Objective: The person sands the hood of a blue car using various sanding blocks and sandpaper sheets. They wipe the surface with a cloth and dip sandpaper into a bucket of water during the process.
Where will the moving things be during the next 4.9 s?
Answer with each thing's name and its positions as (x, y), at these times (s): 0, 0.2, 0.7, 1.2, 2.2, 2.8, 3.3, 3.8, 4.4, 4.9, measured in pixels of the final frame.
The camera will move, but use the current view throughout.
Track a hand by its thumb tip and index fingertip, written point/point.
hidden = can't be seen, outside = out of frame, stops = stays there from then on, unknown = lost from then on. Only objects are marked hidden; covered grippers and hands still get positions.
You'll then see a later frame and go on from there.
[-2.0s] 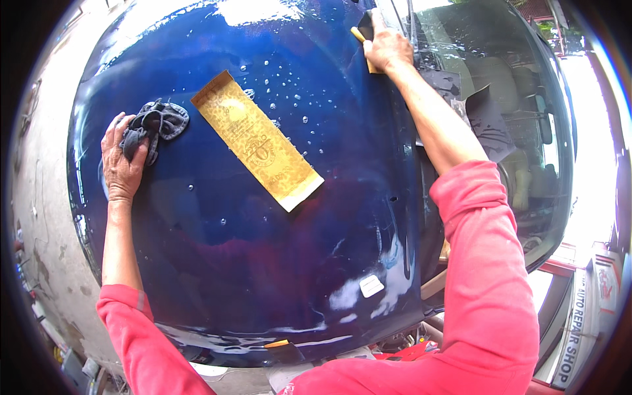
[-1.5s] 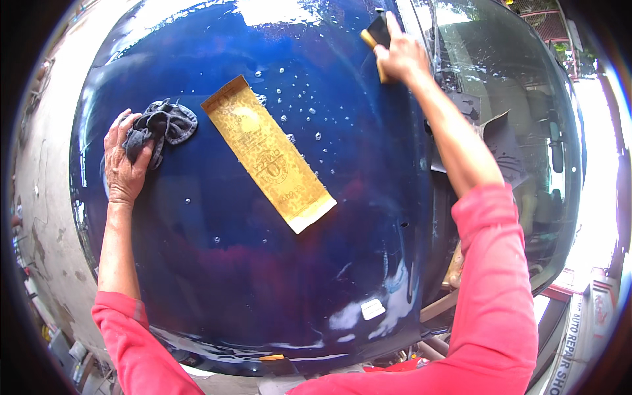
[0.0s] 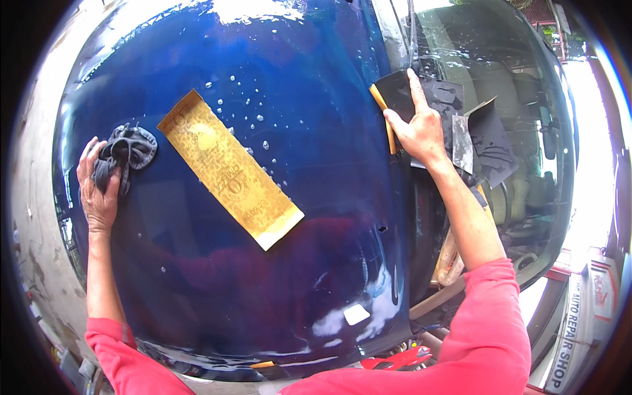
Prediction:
black and yellow sanding block: (395, 104) (377, 25) (379, 27) (375, 25) (394, 118) (409, 249) (405, 305) (409, 341) (405, 280) (402, 212)
dark grey cloth: (125, 155) (123, 155) (122, 156) (122, 157) (125, 155) (124, 145) (115, 111) (180, 250) (172, 248) (180, 255)
left hand: (112, 168)/(102, 141) (111, 168)/(101, 141) (110, 169)/(100, 142) (110, 168)/(100, 141) (111, 167)/(102, 141) (109, 156)/(100, 132) (103, 126)/(96, 108) (176, 266)/(163, 255) (171, 266)/(155, 254) (179, 276)/(164, 264)
right hand: (388, 95)/(409, 59) (370, 28)/(393, 23) (369, 27)/(394, 11) (370, 25)/(391, 12) (385, 111)/(405, 72) (403, 255)/(429, 225) (399, 306)/(425, 290) (401, 337)/(426, 329) (402, 289)/(419, 278) (398, 220)/(423, 188)

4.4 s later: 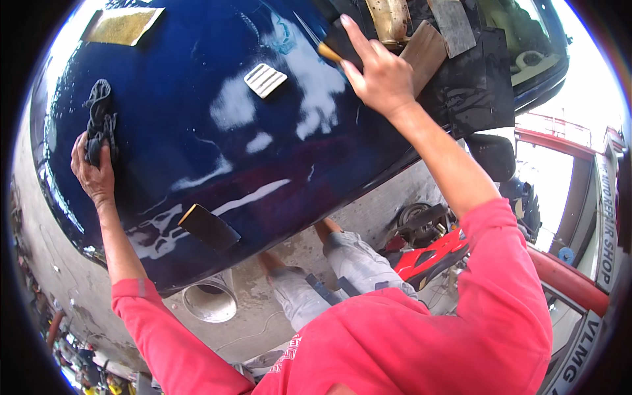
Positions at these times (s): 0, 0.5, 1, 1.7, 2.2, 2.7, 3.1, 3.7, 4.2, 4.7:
black and yellow sanding block: (342, 47) outside outside outside outside outside outside outside outside hidden
dark grey cloth: (100, 120) (104, 121) (74, 79) (78, 85) (77, 86) (77, 84) (78, 81) (78, 75) stops
left hand: (102, 141)/(86, 131) (109, 146)/(91, 133) (67, 94)/(57, 90) (72, 102)/(62, 93) (71, 103)/(61, 93) (71, 103)/(61, 91) (74, 98)/(62, 89) (77, 92)/(63, 84) stops
right hand: (354, 71)/(352, 32) outside outside outside outside unknown

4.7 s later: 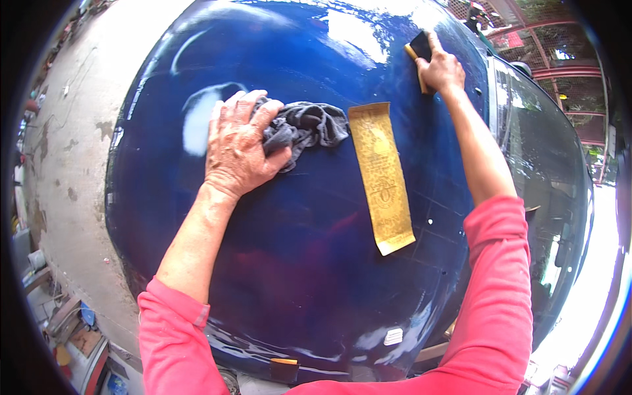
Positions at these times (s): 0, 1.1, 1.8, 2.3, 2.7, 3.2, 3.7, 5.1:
black and yellow sanding block: (422, 55) (434, 121) (456, 87) (468, 127) (478, 110) (478, 121) (478, 106) (425, 91)
left hand: (277, 145)/(277, 105) (271, 138)/(274, 100) (266, 135)/(272, 98) (262, 133)/(269, 98) (258, 129)/(265, 95) (257, 128)/(266, 93) (257, 132)/(265, 97) (263, 136)/(268, 98)
right hand: (419, 66)/(430, 36) (435, 124)/(447, 86) (454, 96)/(468, 69) (469, 130)/(485, 106) (473, 112)/(491, 96) (476, 125)/(492, 104) (477, 107)/(496, 89) (424, 96)/(446, 74)

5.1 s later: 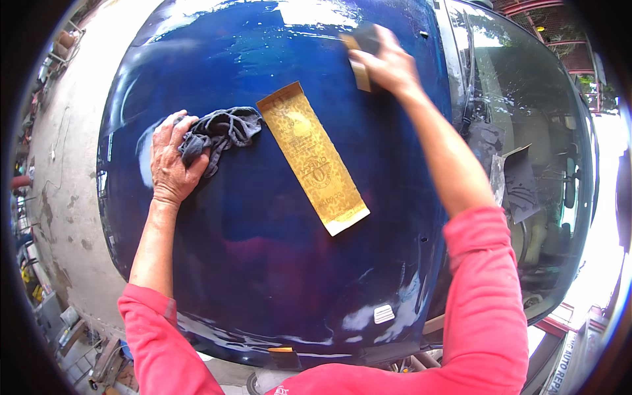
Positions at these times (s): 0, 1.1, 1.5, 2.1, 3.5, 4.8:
black and yellow sanding block: (362, 51) (413, 105) (393, 161) (406, 288) (519, 254) (519, 254)
dark grey cloth: (220, 133) (211, 136) (218, 133) (282, 259) stops
3M sandpaper sheet: hidden hidden hidden (488, 337) (471, 313) outside
left hand: (202, 150)/(193, 118) (206, 147)/(197, 115) (201, 137)/(192, 110) (270, 222)/(252, 179) (346, 326)/(341, 307) outside
right hand: (357, 56)/(377, 26) (395, 101)/(422, 70) (380, 170)/(425, 135) (404, 302)/(444, 291) (483, 324)/(488, 319) outside/(367, 376)

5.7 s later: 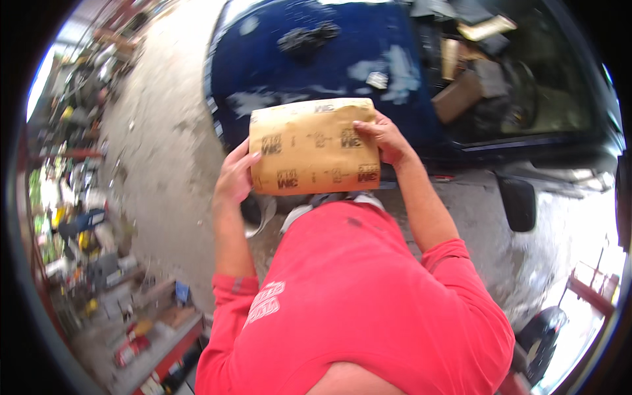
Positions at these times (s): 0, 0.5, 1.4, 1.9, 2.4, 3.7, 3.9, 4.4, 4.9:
3M sandpaper sheet: (314, 146) (562, 112) (550, 91) (550, 91) (550, 91) (550, 91) (550, 91) (549, 80) (545, 81)
3M sandpaper sheet: hidden (493, 107) (512, 82) (379, 84) (294, 119) (405, 137) (509, 90) (531, 104) (529, 105)
left hand: (259, 153)/(260, 137) (285, 181)/(276, 174) (303, 189)/(294, 181) (350, 106)/(359, 86) (265, 139)/(268, 124) (341, 143)/(345, 129) (339, 146)/(338, 134) (320, 167)/(317, 161) (302, 187)/(298, 181)
right hand: (357, 122)/(351, 111) (584, 134)/(583, 133) (538, 71)/(537, 76) (413, 130)/(401, 120) (382, 128)/(400, 103) (445, 138)/(445, 120) (538, 109)/(539, 104) (551, 111)/(563, 122) (558, 105)/(560, 109)

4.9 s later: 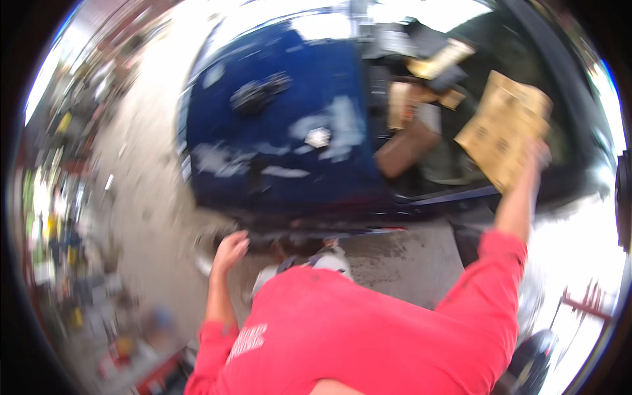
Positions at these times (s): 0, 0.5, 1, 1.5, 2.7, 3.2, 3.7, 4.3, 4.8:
3M sandpaper sheet: (515, 111) (404, 74) (289, 122) (360, 205) (235, 351) (200, 329) (201, 338) (221, 384) outside
3M sandpaper sheet: (496, 141) (402, 149) (308, 196) (365, 241) (241, 346) (200, 327) (201, 338) (221, 384) outside
left hand: (248, 242)/(247, 235) (254, 299)/(255, 298) (217, 264)/(216, 261) (232, 266)/(228, 258) (279, 291)/(278, 286) (255, 318)/(256, 316) (262, 362)/(263, 363) outside outside
right hand: (529, 137)/(533, 140) (428, 145)/(447, 121) (314, 186)/(321, 139) (381, 276)/(391, 254) (236, 342)/(235, 344) (199, 329)/(197, 327) (200, 337)/(196, 332) (223, 387)/(220, 382) outside

